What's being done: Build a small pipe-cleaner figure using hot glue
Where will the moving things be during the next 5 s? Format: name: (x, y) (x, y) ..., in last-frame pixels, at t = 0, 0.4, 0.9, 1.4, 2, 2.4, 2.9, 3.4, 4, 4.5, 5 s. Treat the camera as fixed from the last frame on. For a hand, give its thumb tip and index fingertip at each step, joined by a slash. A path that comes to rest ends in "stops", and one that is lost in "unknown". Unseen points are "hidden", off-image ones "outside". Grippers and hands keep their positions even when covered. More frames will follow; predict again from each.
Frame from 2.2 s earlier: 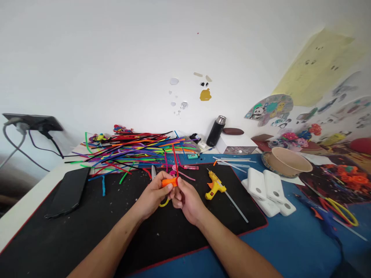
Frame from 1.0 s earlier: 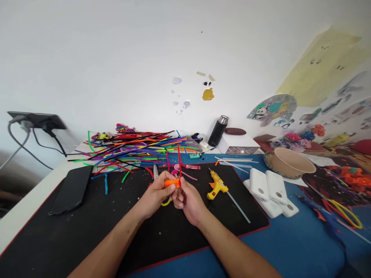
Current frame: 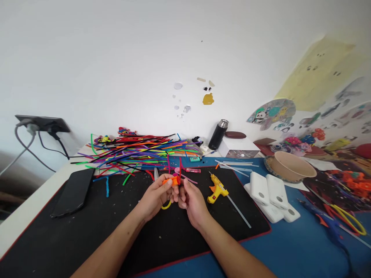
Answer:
orange and red pipe-cleaner figure: (172, 181) (170, 178) (171, 182) (172, 183) (171, 182) (172, 183) (173, 184) (174, 185) (174, 185) (174, 189) (176, 190)
left hand: (174, 180)/(175, 183) (166, 170)/(170, 186) (170, 173)/(172, 181) (173, 182)/(173, 181) (173, 179)/(172, 181) (173, 178)/(173, 181) (174, 179)/(173, 185) (175, 179)/(175, 188) (175, 179)/(174, 188) (176, 181)/(174, 192) (178, 182)/(178, 180)
right hand: (185, 178)/(178, 189) (181, 181)/(180, 177) (173, 187)/(171, 193) (176, 185)/(175, 193) (175, 187)/(175, 196) (176, 185)/(175, 193) (179, 184)/(178, 193) (180, 184)/(179, 193) (181, 184)/(180, 193) (181, 186)/(179, 186) (181, 184)/(177, 186)

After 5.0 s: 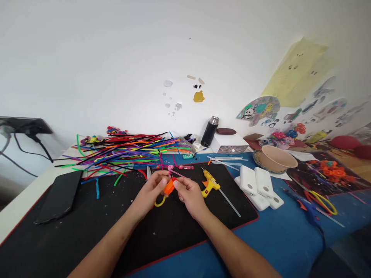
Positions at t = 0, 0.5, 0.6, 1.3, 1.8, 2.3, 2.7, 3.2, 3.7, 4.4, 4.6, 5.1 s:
left hand: (170, 179)/(171, 177) (174, 188)/(176, 179) (173, 187)/(175, 178) (171, 184)/(171, 175) (173, 183)/(170, 175) (173, 184)/(173, 179) (173, 182)/(172, 177) (173, 183)/(174, 180) (173, 184)/(176, 178) (175, 189)/(176, 177) (173, 186)/(174, 178) (173, 185)/(171, 177)

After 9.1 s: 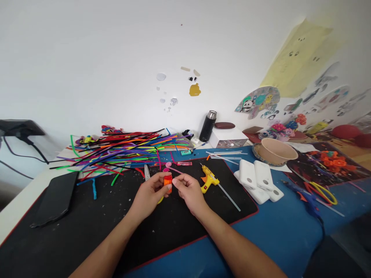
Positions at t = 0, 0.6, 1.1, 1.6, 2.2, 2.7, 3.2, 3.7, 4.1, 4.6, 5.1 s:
orange and red pipe-cleaner figure: (168, 182) (169, 183) (170, 188) (170, 190) (171, 185) (171, 190) (166, 189) (163, 185) stops
left hand: (172, 185)/(172, 175) (173, 186)/(174, 176) (172, 187)/(177, 175) (172, 188)/(178, 175) (175, 188)/(178, 177) (172, 184)/(175, 179) (169, 181)/(169, 179) (165, 179)/(166, 176) stops
right hand: (172, 179)/(174, 184) (173, 180)/(176, 185) (172, 181)/(176, 187) (172, 183)/(170, 182) (171, 181)/(174, 181) (170, 182)/(173, 183) (171, 183)/(169, 181) (205, 190)/(201, 192) (196, 191)/(197, 187) (204, 204)/(202, 197) (201, 197)/(202, 186)

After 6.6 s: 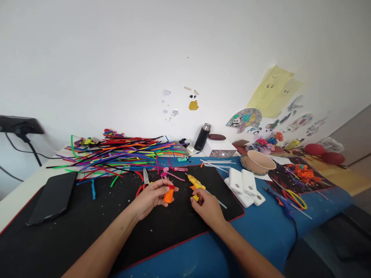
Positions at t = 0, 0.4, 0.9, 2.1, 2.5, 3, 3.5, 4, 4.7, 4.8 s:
orange and red pipe-cleaner figure: (169, 195) (171, 198) (165, 194) (166, 182) (164, 178) (166, 182) (164, 180) (165, 180) (169, 177) (169, 177)
yellow hot glue gun: (197, 185) (181, 186) (178, 180) (173, 169) (182, 166) (180, 170) (175, 172) (176, 172) (182, 170) (182, 170)
left hand: (173, 187)/(172, 186) (174, 190)/(174, 188) (168, 185)/(168, 183) (166, 176)/(167, 175) (163, 172)/(162, 171) (165, 175)/(163, 174) (166, 174)/(160, 174) (166, 174)/(161, 175) (168, 180)/(168, 181) (167, 180)/(168, 181)
right hand: (192, 199)/(192, 197) (181, 202)/(179, 198) (174, 198)/(173, 200) (171, 171)/(171, 178) (176, 166)/(177, 179) (173, 172)/(171, 184) (166, 178)/(164, 182) (166, 178)/(165, 184) (171, 174)/(172, 180) (171, 174)/(173, 181)

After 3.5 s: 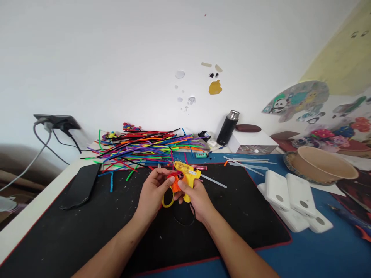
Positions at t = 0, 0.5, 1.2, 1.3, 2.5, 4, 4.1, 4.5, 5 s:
orange and red pipe-cleaner figure: (175, 182) (176, 182) (181, 178) (182, 178) (184, 175) (170, 173) (169, 173) (173, 176) (167, 173)
yellow hot glue gun: (188, 173) (190, 173) (198, 171) (198, 171) (200, 169) (194, 171) (195, 170) stops
left hand: (177, 176)/(171, 175) (176, 176)/(172, 176) (179, 182)/(180, 184) (179, 182)/(179, 183) (178, 179)/(177, 180) (177, 178)/(178, 172) (177, 177)/(175, 171) (178, 178)/(177, 173) (170, 172)/(171, 178)
right hand: (177, 180)/(176, 183) (177, 181)/(177, 186) (183, 175)/(186, 182) (184, 175)/(186, 182) (187, 174)/(189, 178) (180, 177)/(183, 180) (181, 177)/(185, 177) (183, 176)/(186, 174) (183, 176)/(186, 173)

